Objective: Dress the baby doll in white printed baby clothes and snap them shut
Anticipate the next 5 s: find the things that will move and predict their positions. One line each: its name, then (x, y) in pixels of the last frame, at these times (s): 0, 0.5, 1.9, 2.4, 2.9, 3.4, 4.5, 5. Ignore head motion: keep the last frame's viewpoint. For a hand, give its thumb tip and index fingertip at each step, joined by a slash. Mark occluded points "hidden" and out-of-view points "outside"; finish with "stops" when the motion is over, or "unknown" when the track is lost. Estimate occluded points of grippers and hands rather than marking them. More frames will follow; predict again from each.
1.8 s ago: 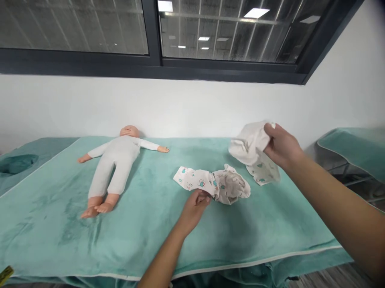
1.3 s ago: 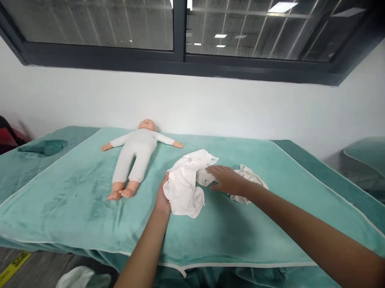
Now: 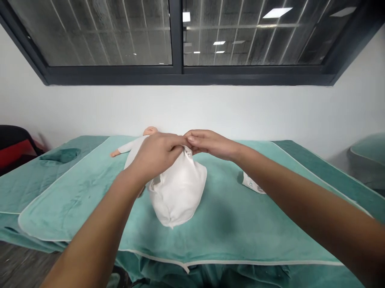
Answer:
white printed baby shirt: (177, 188) (204, 174) (200, 181) (202, 177) (201, 176) (198, 174) (202, 174) (203, 175)
left hand: (181, 148)/(193, 151) (173, 143)/(179, 141) unknown
right hand: (186, 144)/(182, 148) (203, 142)/(199, 140) (204, 164)/(208, 159) (205, 159)/(209, 149) (201, 163)/(202, 156) (201, 174)/(206, 165) (243, 170)/(245, 173) (246, 161)/(247, 165)

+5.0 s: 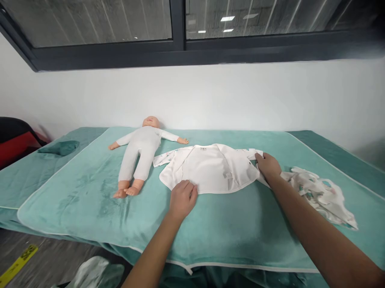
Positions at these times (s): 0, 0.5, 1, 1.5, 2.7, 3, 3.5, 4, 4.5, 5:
baby doll: (146, 142) (146, 142) (146, 142) (146, 142) (146, 142) (143, 143) (143, 139) (184, 144) (208, 158) (206, 162)
white printed baby shirt: (207, 169) (207, 170) (208, 170) (207, 169) (201, 176) (201, 176) (201, 176) (201, 176) (201, 176) (188, 181)
left hand: (195, 186)/(194, 195) (184, 177)/(186, 174) (183, 179)/(186, 176) (181, 176)/(184, 172) (147, 178)/(149, 167) (138, 184)/(134, 176) (143, 178)/(138, 171) (193, 197)/(185, 182) (225, 211)/(212, 191) (182, 164)/(182, 160)

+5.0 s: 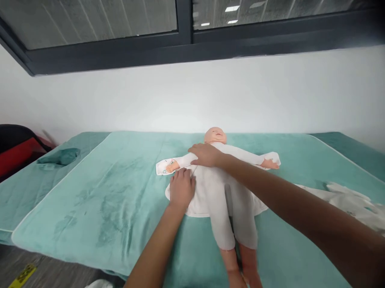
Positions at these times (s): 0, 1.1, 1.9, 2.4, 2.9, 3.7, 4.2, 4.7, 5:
baby doll: (221, 177) (218, 169) (223, 164) (223, 162) (213, 171) (221, 172) (217, 177) (216, 181) (212, 177)
white printed baby shirt: (199, 195) (191, 186) (189, 183) (193, 182) (193, 168) (198, 166) (239, 183) (236, 184) (230, 184)
left hand: (192, 177)/(191, 172) (184, 156)/(182, 162) (184, 157)/(183, 159) (186, 152)/(187, 156) (202, 145)/(202, 150) (208, 175)/(208, 170) (233, 154)/(231, 150) (235, 153)/(239, 150) (227, 148)/(232, 146)
right hand: (193, 162)/(190, 154) (195, 155)/(202, 155) (241, 150)/(243, 157) (232, 154)/(239, 145) (224, 163)/(225, 150) (226, 162)/(224, 151) (260, 155)/(255, 154) (268, 158)/(262, 155) (245, 161)/(250, 165)

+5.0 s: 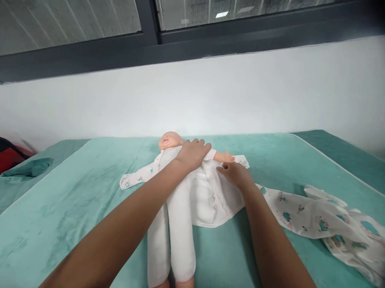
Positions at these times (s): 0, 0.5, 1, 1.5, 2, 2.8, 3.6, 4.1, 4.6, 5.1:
baby doll: (180, 188) (174, 177) (178, 183) (178, 192) (177, 199) (177, 199) (174, 206) (173, 208) (175, 185) (168, 192)
white printed baby shirt: (208, 192) (211, 177) (205, 182) (187, 166) (178, 182) (179, 180) (179, 180) (179, 180) (170, 169) (148, 198)
white printed baby pants: (331, 222) (331, 222) (331, 222) (331, 222) (331, 222) (331, 222) (271, 227) (275, 223) stops
left hand: (197, 155)/(204, 152) (201, 162)/(203, 155) (206, 158)/(210, 153) (174, 151)/(177, 151) (143, 191)/(146, 187) (124, 182)/(127, 173) (156, 234)/(150, 204) (156, 226)/(152, 202) (167, 188)/(165, 175) (158, 196)/(164, 185)
right hand: (220, 167)/(226, 171) (239, 146)/(243, 155) (205, 173)/(200, 162) (191, 201)/(178, 178) (190, 174)/(196, 181) (228, 226)/(229, 215) (210, 234)/(208, 220) (196, 190)/(202, 181) (197, 165)/(198, 157) (200, 185)/(203, 180)

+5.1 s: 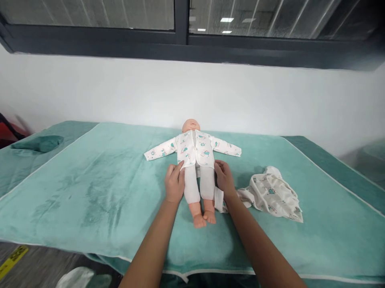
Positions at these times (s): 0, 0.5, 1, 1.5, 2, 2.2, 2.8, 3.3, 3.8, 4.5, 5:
baby doll: (197, 162) (196, 152) stops
white printed baby pants: (266, 194) (262, 192) (261, 198) (209, 194) (203, 228) (203, 222) (215, 223) (213, 226) (199, 241) (211, 227) (203, 189)
left hand: (182, 170)/(184, 162) (185, 178)/(185, 182) (234, 198)/(230, 168) (189, 155)/(178, 148) unknown
right hand: (215, 163)/(214, 162) (269, 201)/(272, 197) (266, 174)/(259, 179) (243, 246)/(228, 220) unknown

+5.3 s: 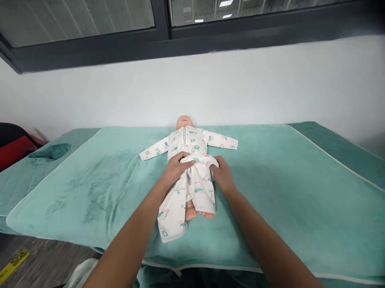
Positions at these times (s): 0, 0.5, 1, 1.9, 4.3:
white printed baby pants: (189, 186) (181, 183) (179, 177) (182, 182) (190, 185)
left hand: (195, 160)/(193, 158) (176, 161)/(176, 159) (176, 160)/(173, 163) (183, 168)/(182, 158) (176, 167)/(181, 167)
right hand: (211, 165)/(211, 163) (172, 166)/(189, 163) (179, 157)/(179, 160) (181, 155)/(176, 158) (179, 173)/(176, 170)

